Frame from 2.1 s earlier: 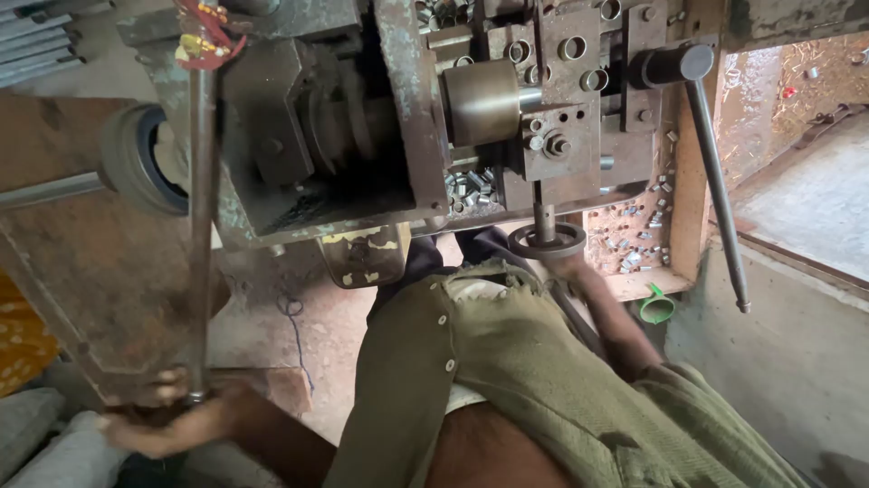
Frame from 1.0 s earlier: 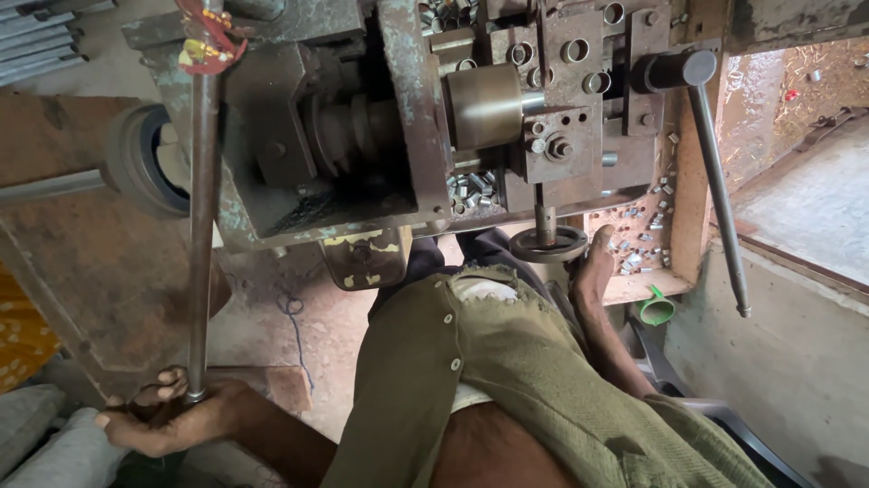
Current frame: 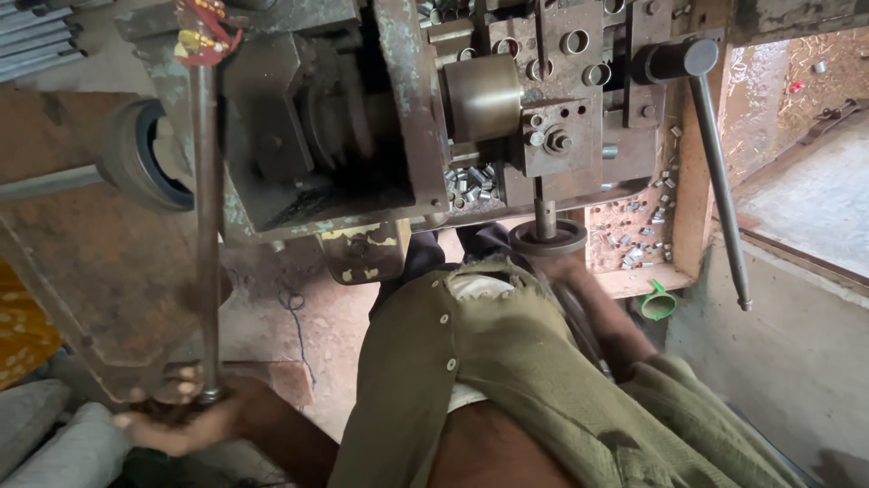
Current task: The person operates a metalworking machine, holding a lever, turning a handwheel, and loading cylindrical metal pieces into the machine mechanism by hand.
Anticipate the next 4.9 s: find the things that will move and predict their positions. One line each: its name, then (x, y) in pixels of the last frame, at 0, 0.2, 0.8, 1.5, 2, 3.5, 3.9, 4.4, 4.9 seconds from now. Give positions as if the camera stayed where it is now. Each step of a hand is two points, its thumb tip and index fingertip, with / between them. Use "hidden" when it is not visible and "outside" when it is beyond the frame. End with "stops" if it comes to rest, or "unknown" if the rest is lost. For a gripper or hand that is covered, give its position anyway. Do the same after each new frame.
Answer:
left hand: (192, 373)/(127, 420) (182, 374)/(123, 417) (151, 403)/(96, 415) (151, 382)/(103, 416) (163, 374)/(117, 408) (152, 393)/(107, 411) (149, 382)/(101, 416) (162, 379)/(120, 410) (188, 373)/(132, 419)
right hand: (515, 248)/(507, 235) (529, 242)/(522, 236) (531, 255)/(524, 254) (612, 220)/(582, 256) (542, 239)/(531, 238) (609, 224)/(563, 241) (609, 218)/(576, 252) (540, 239)/(531, 236) (536, 245)/(526, 241)

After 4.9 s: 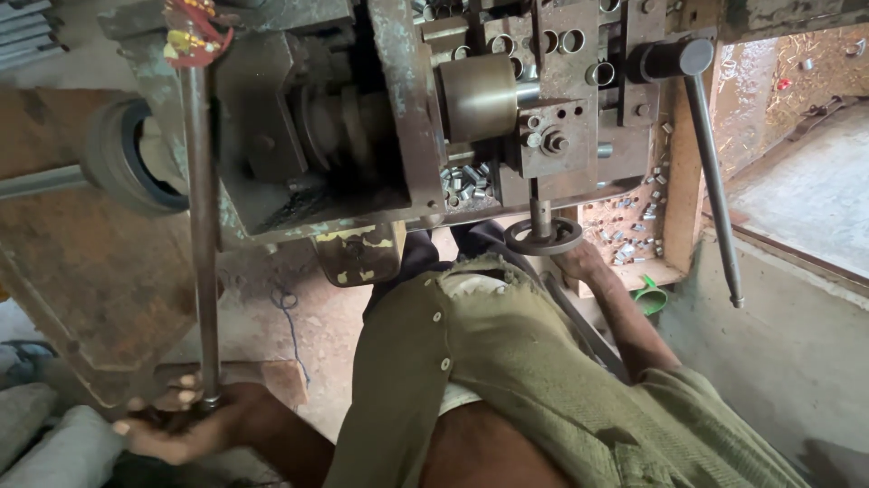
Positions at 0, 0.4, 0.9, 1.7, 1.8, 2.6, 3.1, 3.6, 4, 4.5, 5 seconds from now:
left hand: (181, 382)/(123, 431) (151, 382)/(94, 423) (156, 383)/(99, 426) (151, 381)/(100, 418) (146, 384)/(97, 419) (146, 401)/(79, 438) (143, 406)/(94, 424) (154, 383)/(98, 424) (152, 391)/(101, 426) (157, 382)/(101, 423) (155, 381)/(102, 426)
right hand: (532, 244)/(522, 239) (555, 254)/(546, 245) (598, 231)/(558, 242) (531, 247)/(516, 257) (514, 243)/(505, 242) (518, 269)/(514, 247) (538, 248)/(527, 256) (608, 226)/(581, 262) (594, 229)/(567, 254) (565, 263)/(547, 258) (519, 247)/(509, 244)

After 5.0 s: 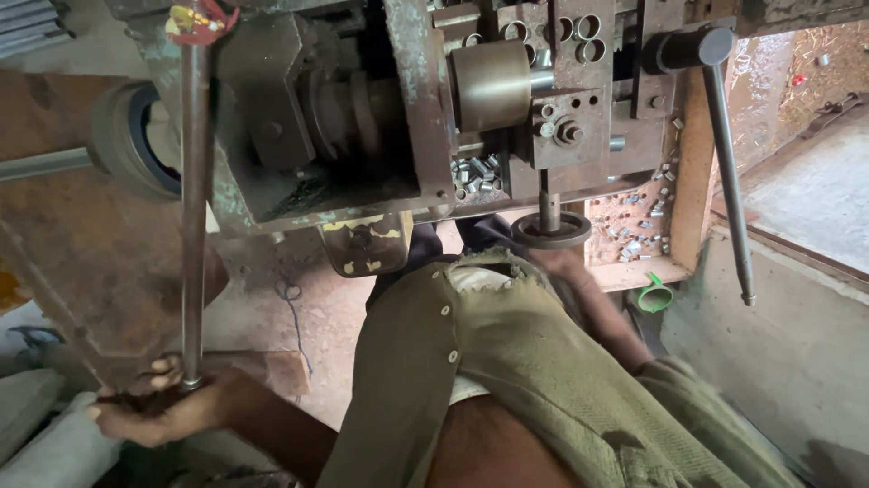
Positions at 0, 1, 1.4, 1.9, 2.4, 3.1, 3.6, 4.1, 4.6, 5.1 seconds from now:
long steel lever with red cloth: (194, 206) (195, 213) (197, 212) (195, 214) (199, 209) (194, 214) (198, 210) (200, 207) (210, 215) (195, 210)
left hand: (156, 367)/(103, 411) (154, 369)/(95, 410) (152, 372)/(103, 409) (165, 367)/(105, 407) (177, 367)/(111, 416) (157, 370)/(104, 410) (156, 369)/(101, 410) (148, 391)/(98, 405) (192, 370)/(136, 419) (140, 391)/(90, 400)
right hand: (524, 240)/(513, 238) (612, 221)/(584, 256) (607, 220)/(575, 247) (564, 241)/(555, 250) (526, 242)/(520, 235) (590, 231)/(557, 246) (618, 220)/(584, 252) (514, 239)/(509, 243) (526, 245)/(522, 229) (563, 250)/(551, 246)

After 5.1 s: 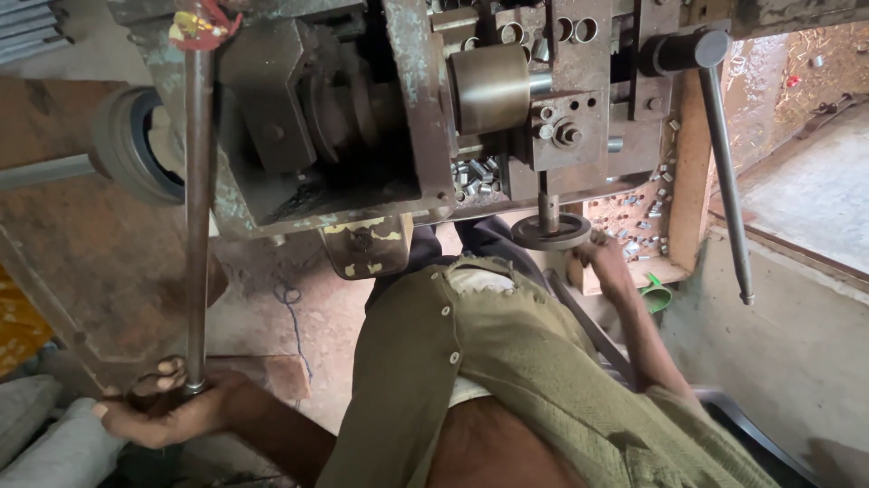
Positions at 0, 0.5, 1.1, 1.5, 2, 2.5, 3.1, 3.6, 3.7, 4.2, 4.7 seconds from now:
long steel lever with red cloth: (197, 210) (200, 213) (200, 212) (196, 208) (214, 209) (192, 215) stops
left hand: (142, 392)/(92, 400) (124, 414)/(129, 397) (147, 395)/(103, 403) (154, 378)/(104, 402) (195, 367)/(142, 413) (112, 426)/(101, 393) (155, 371)/(104, 411) (157, 367)/(100, 409) (154, 369)/(100, 407) (171, 371)/(114, 415) (122, 407)/(117, 390)
right hand: (565, 251)/(552, 247) (608, 229)/(572, 234) (617, 218)/(581, 247) (535, 235)/(533, 235) (541, 236)/(528, 228) (540, 241)/(539, 229) (617, 222)/(584, 255) (554, 239)/(539, 249) (513, 241)/(514, 239) (516, 249)/(513, 241) (548, 253)/(539, 248)

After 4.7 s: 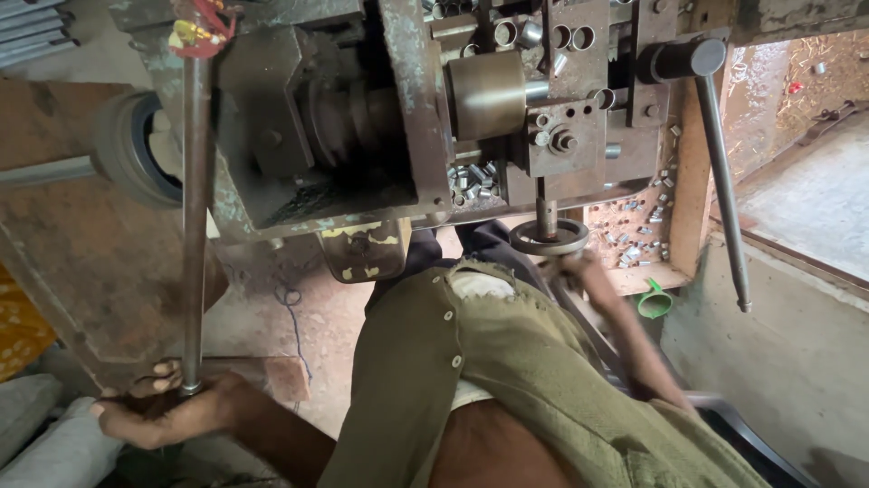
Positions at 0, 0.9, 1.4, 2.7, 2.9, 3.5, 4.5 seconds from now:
long steel lever with red cloth: (194, 214) (197, 213) (199, 216) (199, 221) (199, 220) (201, 215) (215, 215)
left hand: (123, 408)/(118, 390) (153, 370)/(101, 406) (148, 387)/(102, 404) (158, 377)/(99, 413) (142, 391)/(98, 404) (158, 373)/(104, 407) (188, 369)/(138, 414)
right hand: (549, 258)/(540, 253) (616, 224)/(583, 257) (518, 249)/(509, 249) (524, 249)/(522, 258) (588, 235)/(556, 245) (616, 224)/(589, 259) (530, 252)/(520, 240)

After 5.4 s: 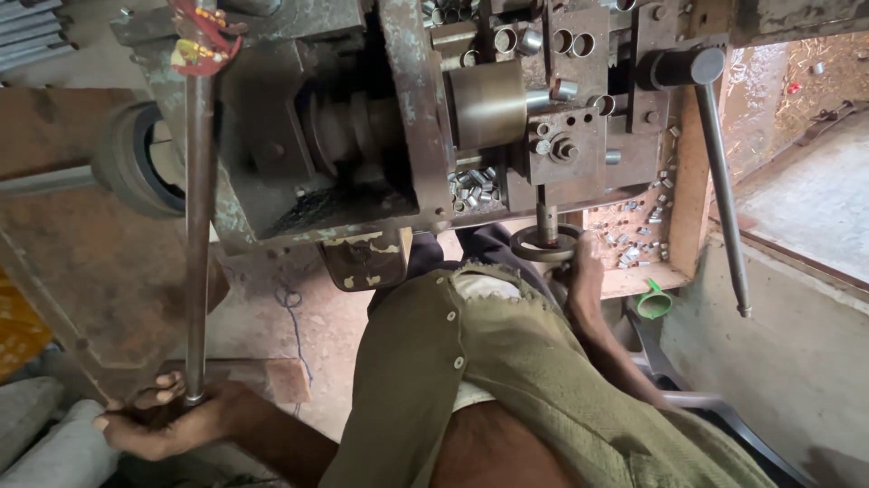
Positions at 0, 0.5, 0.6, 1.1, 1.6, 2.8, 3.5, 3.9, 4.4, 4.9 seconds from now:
left hand: (156, 383)/(100, 422) (151, 400)/(102, 414) (146, 408)/(96, 412) (151, 384)/(101, 411) (186, 377)/(126, 428) (115, 428)/(111, 390) (165, 376)/(111, 415) (164, 377)/(110, 417) (176, 375)/(116, 423) (161, 380)/(105, 419)
right hand: (585, 238)/(553, 253) (616, 226)/(583, 259) (618, 223)/(584, 258) (504, 256)/(505, 241) (531, 250)/(522, 237) (623, 228)/(583, 259) (565, 243)/(550, 260) (568, 256)/(554, 258) (533, 249)/(528, 249) (526, 254)/(524, 246)

